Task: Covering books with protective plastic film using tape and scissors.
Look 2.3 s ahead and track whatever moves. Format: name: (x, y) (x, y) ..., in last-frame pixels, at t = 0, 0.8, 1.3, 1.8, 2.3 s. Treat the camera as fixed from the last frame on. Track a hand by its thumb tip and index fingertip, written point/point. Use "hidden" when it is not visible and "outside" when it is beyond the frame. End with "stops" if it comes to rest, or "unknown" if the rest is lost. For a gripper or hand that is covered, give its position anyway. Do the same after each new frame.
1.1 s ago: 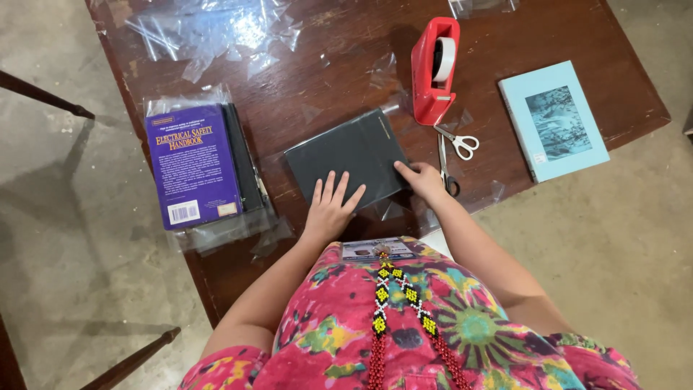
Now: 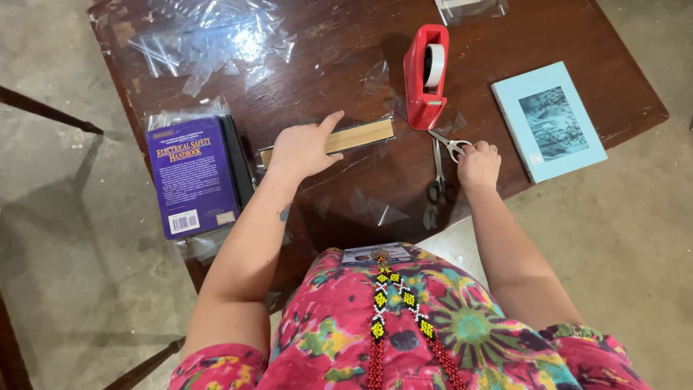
dark hardcover book in plastic film: (330, 142) (314, 158) (317, 170) stops
black-handled scissors: (440, 175) (430, 189) (417, 188) (377, 155) (403, 163)
left hand: (340, 158)/(339, 112) (314, 202)/(303, 171) (308, 211)/(284, 192) (315, 224)/(295, 199) (300, 209)/(284, 179)
right hand: (461, 156)/(465, 148) (427, 203)/(443, 178) (422, 204)/(424, 188) (374, 173)/(382, 159) (403, 179)/(409, 168)

